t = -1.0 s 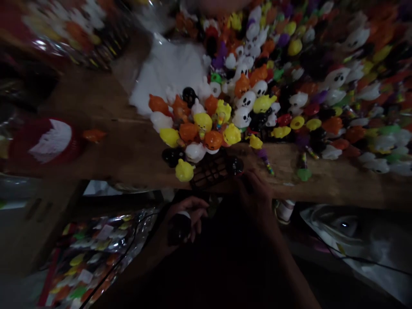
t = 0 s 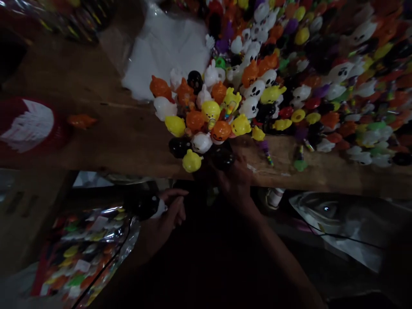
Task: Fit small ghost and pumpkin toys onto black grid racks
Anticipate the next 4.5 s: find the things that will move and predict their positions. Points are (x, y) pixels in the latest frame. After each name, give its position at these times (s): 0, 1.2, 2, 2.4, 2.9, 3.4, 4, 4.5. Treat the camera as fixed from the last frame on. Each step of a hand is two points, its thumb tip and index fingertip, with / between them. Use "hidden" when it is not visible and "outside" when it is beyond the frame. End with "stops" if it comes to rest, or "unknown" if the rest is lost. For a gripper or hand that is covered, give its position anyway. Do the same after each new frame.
black toy with red collar: (223, 159) (222, 157) (216, 160) (214, 160) (214, 160) (203, 164) (209, 163) (209, 163)
black cat toy with white collar: (144, 204) (160, 200) (161, 200) (164, 196) (161, 196) (198, 205) (203, 194) (186, 188)
yellow toy with purple collar: (259, 135) (259, 135) (259, 135) (259, 135) (259, 135) (259, 135) (261, 137) (273, 166)
left hand: (182, 195)/(185, 195) (192, 188)/(198, 189) (195, 189)/(196, 190) (199, 188)/(197, 189) (195, 189)/(196, 189) (225, 188)/(224, 182) (231, 196)/(222, 169) (211, 185)/(202, 165)
right hand: (217, 162)/(219, 169) (214, 165)/(212, 166) (212, 163)/(211, 165) (207, 163)/(207, 166) (206, 161)/(206, 161) (198, 167)/(199, 164) (258, 159)/(255, 148) (260, 166)/(259, 160)

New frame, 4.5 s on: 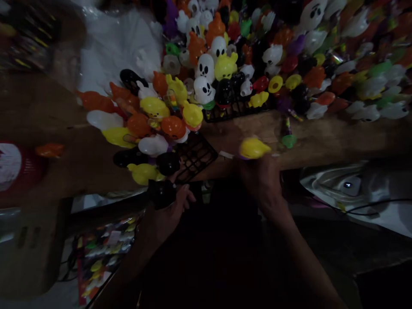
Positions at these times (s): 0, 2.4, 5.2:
black grid rack holding toys: (188, 155) (191, 157) (153, 164)
black cat toy with white collar: (162, 193) (215, 216) (227, 174)
yellow toy with purple collar: (253, 149) (127, 153) (127, 153)
left hand: (187, 185)/(180, 165) (215, 180)/(218, 164) (210, 159)/(217, 140)
right hand: (239, 152)/(238, 147) (310, 110)/(298, 114) outside/(346, 14)

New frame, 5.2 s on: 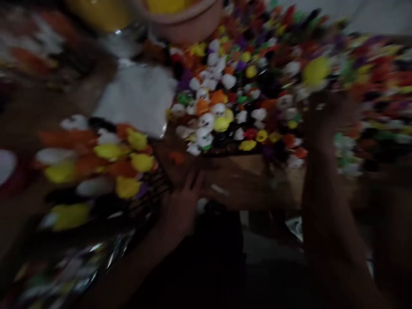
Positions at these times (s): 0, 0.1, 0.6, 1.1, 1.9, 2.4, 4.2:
black cat toy with white collar: (211, 208) (214, 203) (142, 249) (89, 306) (60, 232) (93, 236) (161, 188)
yellow toy with white collar: (315, 74) (326, 70) (192, 187) (175, 200) (160, 200) (175, 203) (191, 176)
left hand: (197, 191)/(206, 174) (193, 193)/(202, 173) (139, 225)/(153, 200) (137, 237)/(148, 227) (110, 223)/(125, 215) (127, 237)/(139, 230) (87, 180)/(98, 159)
right hand: (310, 98)/(299, 103) (298, 106)/(286, 109) (180, 193)/(178, 190) (163, 209)/(166, 214) (134, 211)/(138, 207) (161, 218)/(165, 213) (173, 198)/(174, 198)

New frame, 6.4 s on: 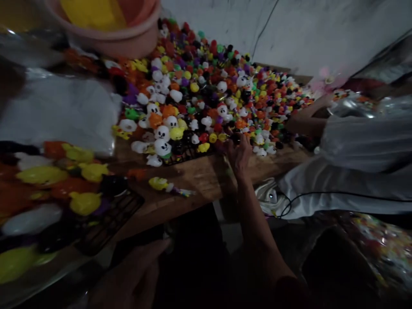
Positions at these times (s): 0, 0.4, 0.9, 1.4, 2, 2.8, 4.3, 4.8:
orange pumpkin toy head: hidden hidden hidden hidden hidden (202, 223) (146, 223) (158, 214)
candy stick with black collar: (236, 138) (229, 166) (210, 164) (202, 162) (203, 172) (209, 204) hidden hidden
candy stick with yellow collar: (222, 137) (222, 137) (222, 137) (222, 135) (217, 170) (236, 151) (232, 152) (232, 152)
left hand: (166, 248)/(178, 239) (211, 182)/(212, 164) (219, 170)/(209, 174) (212, 168)/(199, 168) (208, 187)/(202, 178) (206, 204)/(204, 198) (156, 223)/(150, 208) (161, 208)/(160, 206)
right hand: (230, 140)/(231, 134) (226, 166)/(221, 160) (227, 138)/(221, 131) (215, 141)/(215, 138) (214, 175)/(210, 178) (237, 163)/(235, 160) (179, 200)/(173, 193) (184, 182)/(182, 178)

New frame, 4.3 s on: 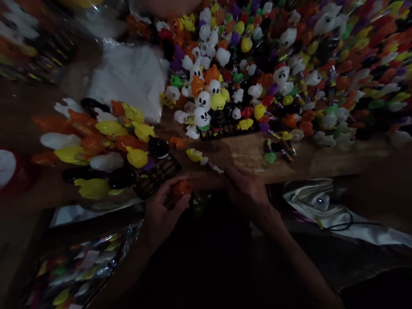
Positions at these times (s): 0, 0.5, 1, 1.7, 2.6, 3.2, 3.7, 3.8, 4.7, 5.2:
black grid rack holding toys: (149, 173) (149, 173) (149, 173) (149, 173) (149, 173) (149, 173) (149, 173) (143, 168) (157, 165) hidden
orange pumpkin toy head: (182, 189) (198, 182) (204, 178) (212, 172) (205, 177) (200, 181) (208, 168) (200, 166) (128, 189) (121, 193)
candy stick with black collar: hidden hidden hidden (222, 169) (220, 175) (219, 178) hidden hidden hidden hidden
left hand: (190, 191)/(187, 177) (196, 179)/(195, 177) unknown
right hand: (213, 176)/(209, 168) (219, 160)/(218, 156) (282, 156)/(281, 151) (228, 175)/(222, 164) (223, 181)/(220, 182) (217, 189)/(213, 186) (212, 179)/(211, 176) (202, 176)/(202, 174) (142, 194)/(149, 194) (139, 200)/(149, 198)

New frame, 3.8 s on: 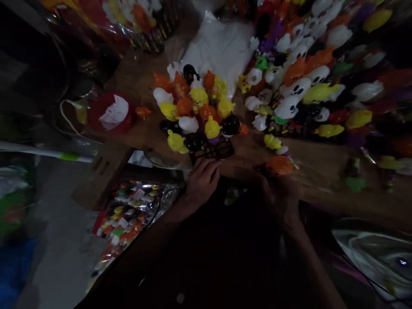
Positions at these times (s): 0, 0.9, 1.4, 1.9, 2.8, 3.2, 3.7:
black grid rack holding toys: (209, 146) (216, 147) hidden hidden (217, 150) hidden hidden
yellow toy with white collar: (273, 142) (273, 142) (273, 142) (273, 143) (222, 155) (208, 158) (210, 159)
orange pumpkin toy head: (280, 165) (207, 160) (193, 160) (199, 162) (199, 162) (199, 162) hidden
left hand: (221, 167)/(226, 163) (204, 167)/(204, 163) unknown
right hand: (261, 174)/(259, 172) (204, 167)/(206, 170) (198, 171)/(203, 173) (287, 160)/(282, 160) (218, 159)/(218, 168) (209, 170)/(212, 162) (254, 170)/(247, 159)

